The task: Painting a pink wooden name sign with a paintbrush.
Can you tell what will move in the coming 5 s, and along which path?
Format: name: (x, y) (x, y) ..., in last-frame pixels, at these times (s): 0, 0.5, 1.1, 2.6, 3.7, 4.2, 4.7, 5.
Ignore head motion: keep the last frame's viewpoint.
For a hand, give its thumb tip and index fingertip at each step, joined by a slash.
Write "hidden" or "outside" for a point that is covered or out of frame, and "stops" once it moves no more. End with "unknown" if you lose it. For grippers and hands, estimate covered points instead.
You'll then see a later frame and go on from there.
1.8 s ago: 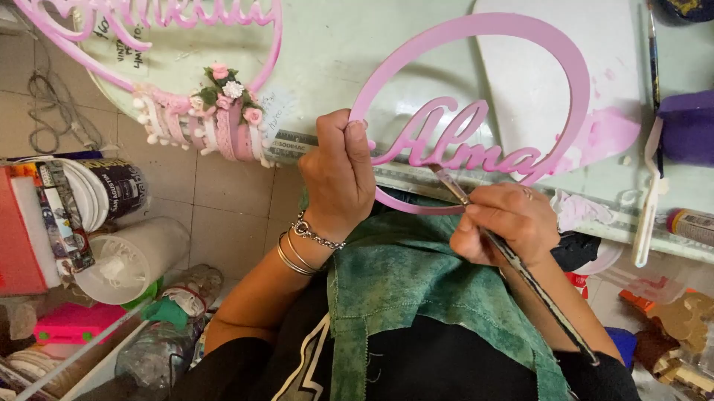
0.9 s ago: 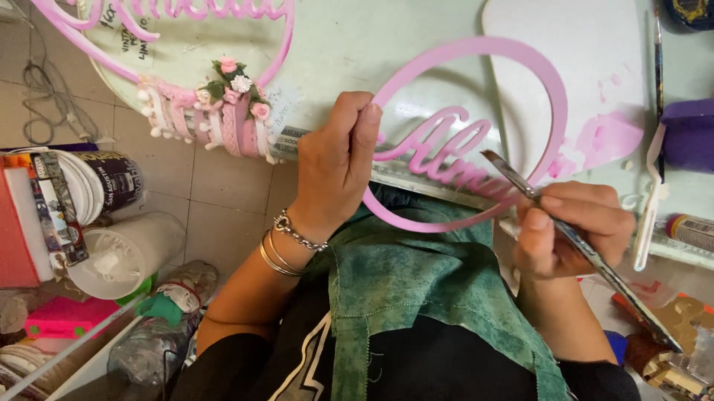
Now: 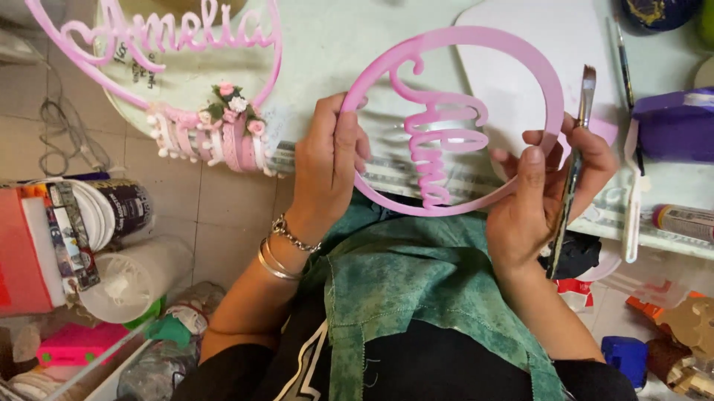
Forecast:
flat paintbrush with long dark handle: (572, 173) (553, 253) (576, 266) (595, 233) (493, 246) (481, 253) (494, 251) (495, 247)
left hand: (348, 116)/(365, 107) (351, 117)/(368, 112) (348, 118)/(362, 123) stops
right hand: (536, 150)/(577, 140) (529, 226)/(539, 213) (547, 243)/(549, 241) (559, 189)/(553, 185) (452, 210)/(456, 199) (442, 213)/(447, 206) (454, 208)/(459, 200) (454, 202)/(462, 196)

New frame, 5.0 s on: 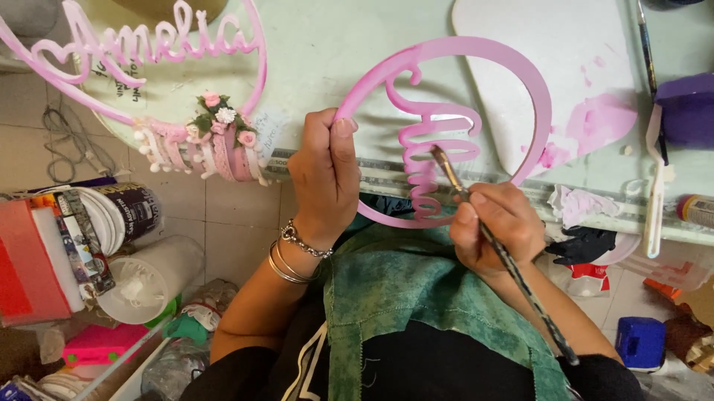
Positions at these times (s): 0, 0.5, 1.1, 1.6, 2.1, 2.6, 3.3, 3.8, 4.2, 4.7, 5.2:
flat paintbrush with long dark handle: (504, 254) (508, 262) (496, 254) (500, 246) (510, 252) (498, 253) (508, 246) (499, 239) (515, 242) (474, 247) (484, 252)
right hand: (460, 207)/(468, 200) (461, 214)/(471, 206) (446, 206)/(454, 198) (444, 202)/(453, 194) (456, 202)/(465, 196) (445, 205)/(449, 200) (451, 201)/(458, 193) (446, 190)/(455, 184) (471, 197)/(484, 188) (455, 200)/(463, 198) (449, 203)/(452, 202)

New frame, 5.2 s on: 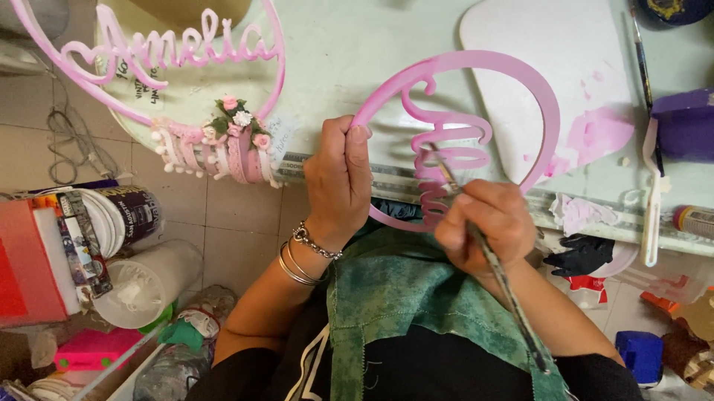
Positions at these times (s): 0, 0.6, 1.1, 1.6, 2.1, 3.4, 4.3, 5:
pink round "Alma" name sign: (448, 143) (448, 141) (446, 142) (448, 140) (448, 140) (448, 143) (501, 37) (459, 72)
flat paintbrush with long dark handle: (488, 256) (490, 247) (498, 256) (489, 251) (521, 258) (598, 254) outside (703, 52)
left hand: (352, 133)/(367, 133) (352, 133)/(367, 133) (353, 132)/(366, 133) (352, 131)/(365, 133) (353, 133)/(366, 134) (352, 137)/(366, 138) (360, 125)/(371, 102) (354, 141)/(339, 112)
right hand: (453, 208)/(457, 207) (450, 201)/(457, 195) (452, 210)/(457, 203) (446, 207)/(450, 204) (474, 213)/(483, 205) (611, 208)/(595, 205) outside outside

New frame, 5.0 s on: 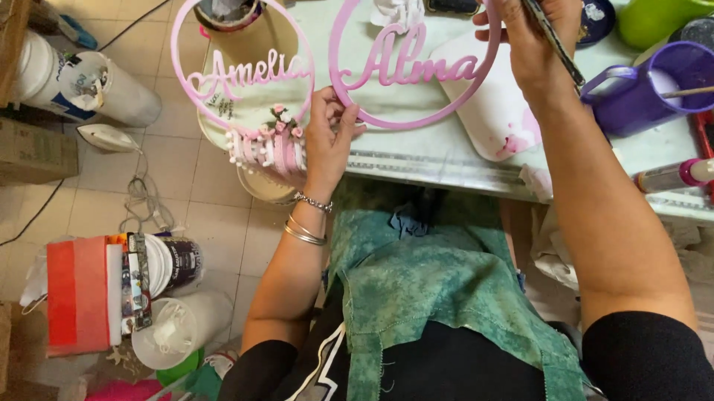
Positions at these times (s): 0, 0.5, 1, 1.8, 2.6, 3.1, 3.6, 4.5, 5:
pink round "Alma" name sign: (413, 56) (410, 62) (410, 60) (412, 55) (412, 57) (411, 56) (411, 56) (396, 48) (396, 48)
flat paintbrush with long dark handle: (541, 22) (575, 130) (631, 162) (603, 155) (601, 154) (602, 154) (605, 154) outside outside
right hand: outside (566, 103)/(565, 69) (619, 134)/(606, 135) (626, 143)/(604, 151) (624, 142)/(604, 149) (621, 142)/(602, 149) (621, 141)/(601, 148) outside outside

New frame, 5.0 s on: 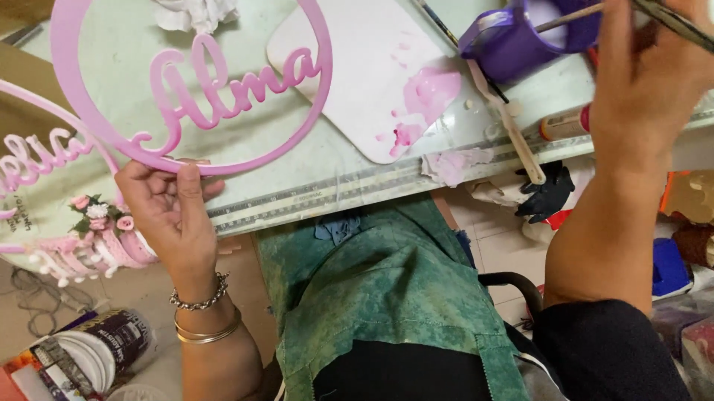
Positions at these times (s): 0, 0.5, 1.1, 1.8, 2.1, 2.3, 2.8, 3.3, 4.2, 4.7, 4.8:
flat paintbrush with long dark handle: (669, 18) (529, 123) (503, 114) (499, 162) (496, 162) (496, 162) (483, 136) (471, 121) (476, 108) (484, 102) (477, 107)
right hand: outside/(620, 8) (498, 104)/(497, 103) (473, 95)/(471, 92) (458, 151)/(459, 147) (454, 150)/(455, 146) (455, 150)/(455, 147) (442, 124)/(444, 117) (433, 112)/(435, 108) (437, 102)/(438, 100) (442, 97)/(447, 101) (430, 100)/(433, 108)

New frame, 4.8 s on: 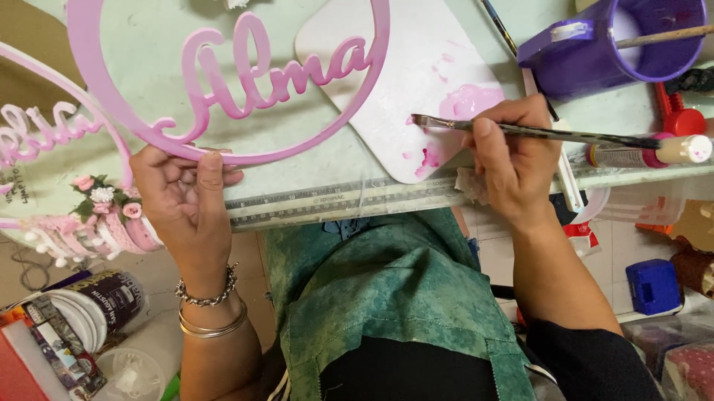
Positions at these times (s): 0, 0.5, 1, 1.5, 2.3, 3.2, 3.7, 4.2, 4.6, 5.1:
pink round "Alma" name sign: (234, 65) (232, 63) (227, 59) (231, 61) (232, 58) (237, 61) (258, 60) stops
flat paintbrush with long dark handle: (538, 133) (583, 156) outside (713, 160) (582, 125) (526, 137) (526, 137) (421, 187) (367, 161) (370, 170)
right hand: (484, 117)/(484, 125) (548, 131)/(550, 127) (703, 35)/(710, 43) (667, 128)/(669, 112) (545, 105)/(545, 110) (484, 126)/(484, 123) (489, 126)/(497, 122) (391, 179)/(406, 161) (339, 144)/(358, 134) (339, 146)/(345, 151)

